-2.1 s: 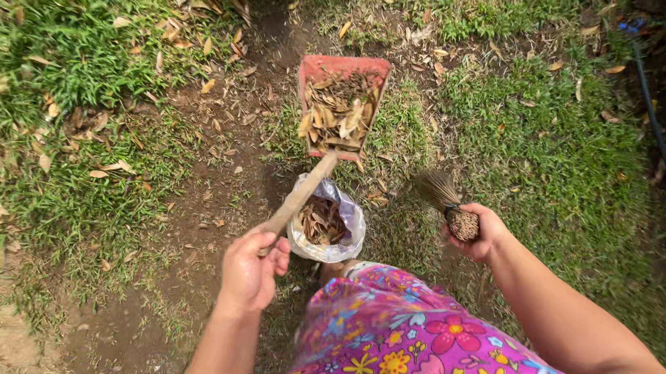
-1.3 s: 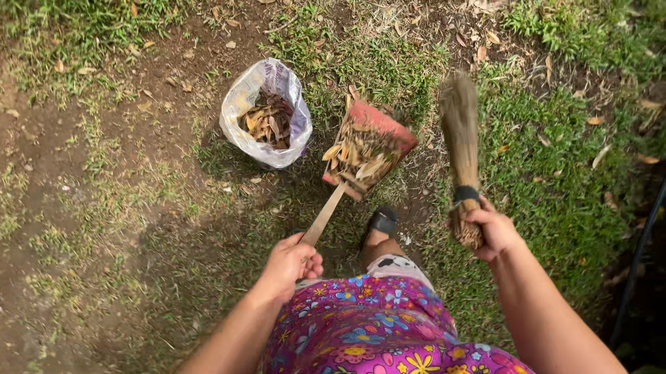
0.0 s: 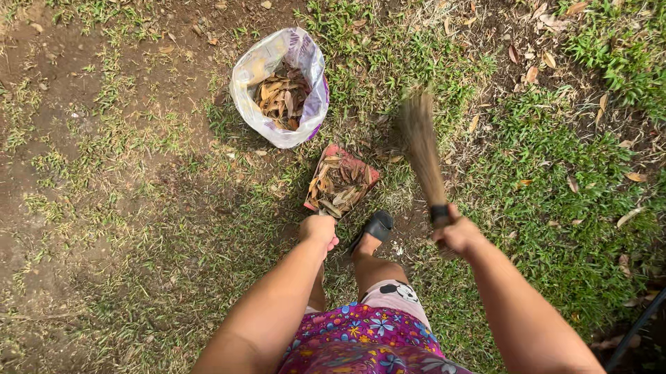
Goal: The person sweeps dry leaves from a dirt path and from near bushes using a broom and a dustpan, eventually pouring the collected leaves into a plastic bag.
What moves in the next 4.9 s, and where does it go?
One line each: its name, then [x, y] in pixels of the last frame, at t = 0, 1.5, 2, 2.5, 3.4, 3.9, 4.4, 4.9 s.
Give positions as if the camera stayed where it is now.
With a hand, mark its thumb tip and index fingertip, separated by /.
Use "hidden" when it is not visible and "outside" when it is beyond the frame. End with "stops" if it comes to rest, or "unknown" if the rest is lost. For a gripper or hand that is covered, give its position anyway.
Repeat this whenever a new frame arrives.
red dustpan with wooden handle: [341, 183] [328, 196] [313, 202] [355, 237] [144, 184] [98, 125] [132, 74] [125, 43]
stick broom with black band: [427, 166] [429, 197] [370, 264] [495, 292] [360, 245] [282, 221] [286, 218] [312, 204]
pile of dry leaves: [338, 185] [335, 187] [323, 190] [374, 168] [227, 76] [211, 49] [243, 59] [262, 84]
left hand: [330, 220]/[333, 227] [318, 246]/[320, 244] [314, 240]/[310, 240] [241, 316]/[254, 307] [53, 265]/[51, 258] [141, 218]/[133, 218] [227, 260]/[193, 214] [225, 290]/[188, 241]
right hand: [436, 240]/[453, 207] [441, 258]/[460, 219] [388, 351]/[403, 305] outside/[503, 342] [426, 295]/[393, 273] [329, 263]/[312, 251] [346, 268]/[328, 253] [369, 275]/[373, 219]

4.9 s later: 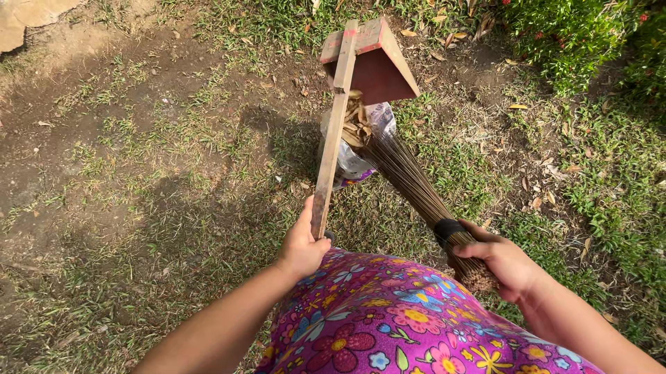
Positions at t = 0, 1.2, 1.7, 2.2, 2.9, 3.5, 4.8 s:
red dustpan with wooden handle: [364, 66] [411, 51] [522, 127] outside outside outside outside
stick broom with black band: [421, 197] [417, 207] [497, 282] outside outside outside outside
left hand: [324, 243]/[309, 198] [311, 182]/[319, 138] [374, 204]/[396, 180] [549, 313]/[552, 327] outside outside outside
right hand: [460, 249]/[455, 224] [445, 313]/[448, 268] [492, 358]/[488, 331] outside outside outside outside

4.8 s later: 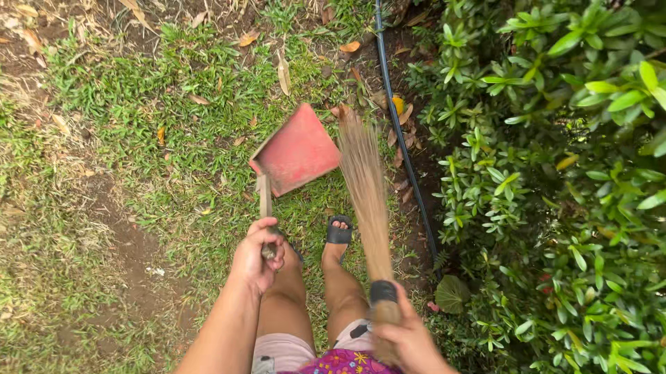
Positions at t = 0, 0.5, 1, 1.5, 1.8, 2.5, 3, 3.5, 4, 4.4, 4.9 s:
red dustpan with wooden handle: [296, 153] [267, 146] [305, 105] [300, 45] [243, 83] [280, 55] [285, 56] [300, 72] [312, 169] [280, 140] [280, 145]
stick broom with black band: [373, 229] [308, 180] [293, 151] [289, 109] [295, 134] [281, 119] [291, 128] [306, 138] [415, 277] [370, 174] [379, 189]
black garden hose: [401, 140] [401, 140] [401, 140] [401, 140] [393, 115] [414, 104] [396, 124] stops
left hand: [273, 235]/[273, 217] [291, 247]/[310, 229] [341, 211]/[359, 202] [339, 180]/[350, 173] [324, 187]/[333, 178] [309, 178]/[314, 166] [312, 190]/[315, 176] [333, 212]/[337, 205] [296, 232]/[291, 232] [266, 203]/[267, 208] [251, 185]/[249, 190]
right hand: [377, 326]/[392, 277] [314, 285]/[328, 240] [369, 127]/[373, 120] [372, 124]/[381, 115] [383, 124]/[390, 117] [399, 129]/[405, 109] [361, 158]/[356, 163] [364, 221]/[353, 187] [424, 309]/[416, 308] [358, 215]/[366, 206] [410, 301]/[427, 244]

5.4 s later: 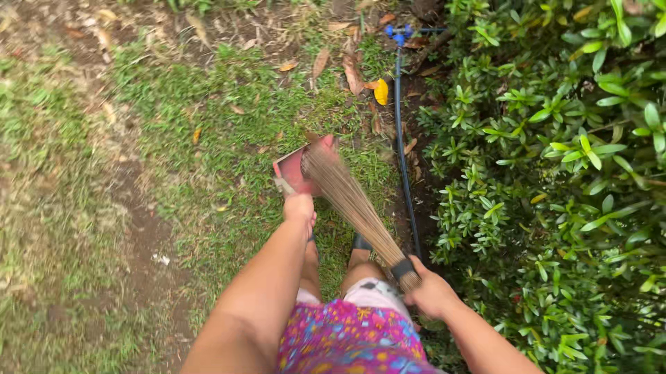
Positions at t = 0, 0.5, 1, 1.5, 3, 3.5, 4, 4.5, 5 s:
red dustpan with wooden handle: [299, 169] [314, 168] [314, 170] [308, 181] [216, 233] [215, 215] [262, 102] [249, 51] [253, 55]
stick broom with black band: [359, 213] [415, 116] [412, 181] [397, 200] [309, 171] [306, 209] [398, 74] [337, 91] [365, 61]
yellow leaf: [381, 91] [381, 91] [381, 91] [328, 141] [209, 208] [209, 188] [259, 77] [255, 34] [250, 48]
left hand: [308, 197]/[311, 196] [316, 204]/[315, 203] [356, 212]/[337, 206] [328, 228]/[318, 221] [247, 277]/[245, 281] [235, 279]/[232, 283] [251, 170]/[250, 175] [269, 91]/[269, 92] [270, 94]/[277, 95]
right hand: [408, 302]/[412, 253] [436, 179]/[442, 146] [485, 243]/[476, 194] [465, 241]/[454, 207] [330, 216]/[336, 202] [373, 253]/[381, 218] [422, 115]/[419, 108] [395, 141]/[384, 105] [381, 109]/[388, 87]

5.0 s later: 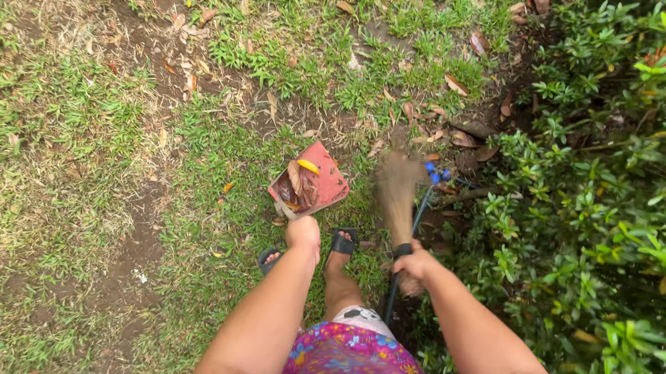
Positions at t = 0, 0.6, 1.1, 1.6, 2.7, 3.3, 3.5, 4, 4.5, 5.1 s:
red dustpan with wooden handle: [309, 183] [302, 190] [323, 149] [327, 147] [315, 155] [375, 111] [384, 100] [397, 92] [391, 95] [387, 101]
stick broom with black band: [399, 216] [416, 249] [379, 218] [422, 177] [334, 221] [487, 188] [469, 174] [480, 192] [442, 182] [422, 175]
yellow leaf: [308, 166] [299, 178] [324, 136] [320, 133] [310, 141] [371, 104] [383, 94] [390, 86] [388, 88] [381, 96]
left hand: [310, 222]/[315, 222] [306, 219]/[302, 221] [324, 180]/[328, 183] [315, 153]/[322, 156] [314, 180]/[311, 183] [319, 127]/[328, 127] [359, 123]/[352, 125] [377, 96]/[366, 101] [386, 96]/[374, 104] [366, 106]/[359, 108]
right hand: [396, 269]/[409, 243] [429, 320]/[444, 279] [394, 290]/[396, 260] [411, 229]/[420, 213] [340, 291]/[359, 254] [462, 215]/[476, 212] [451, 208]/[465, 199] [460, 241]/[475, 229] [448, 268]/[467, 230] [412, 233]/[436, 212]

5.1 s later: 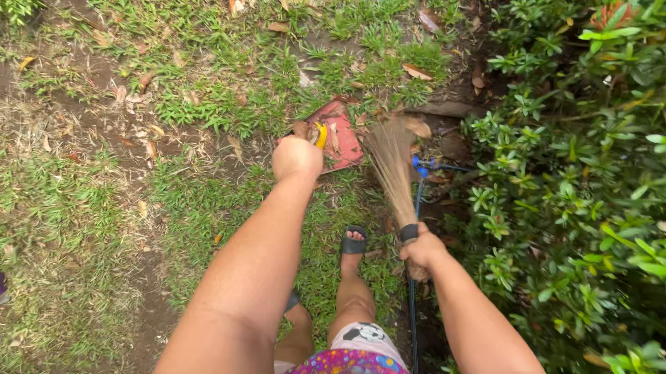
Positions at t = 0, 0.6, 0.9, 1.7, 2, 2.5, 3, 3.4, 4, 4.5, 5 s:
red dustpan with wooden handle: [328, 138] [330, 136] [327, 139] [295, 149] [308, 165] [281, 203] [267, 220] [263, 196] [290, 142] [280, 145] [268, 156]
stick broom with black band: [399, 189] [448, 198] [381, 211] [347, 196] [359, 251] [397, 239] [363, 266] [447, 127] [399, 170] [373, 144] [395, 158]
yellow leaf: [321, 135] [319, 132] [319, 134] [301, 152] [296, 157] [271, 200] [262, 217] [250, 196] [277, 145] [271, 148] [254, 161]
left hand: [307, 151]/[302, 153] [311, 148]/[307, 151] [316, 148]/[308, 152] [304, 181]/[301, 185] [271, 192]/[266, 195] [260, 231]/[258, 231] [218, 261]/[225, 252] [226, 244]/[229, 234] [302, 169]/[298, 174] [299, 155]/[300, 157] [263, 176]/[269, 177]
right hand: [401, 255]/[423, 223] [428, 253]/[444, 235] [391, 288]/[403, 250] [363, 268]/[372, 229] [400, 360]/[405, 292] [391, 281]/[394, 270] [416, 355]/[414, 291] [454, 183]/[459, 165] [454, 240]/[452, 195] [398, 201]/[405, 173] [457, 219]/[454, 171]

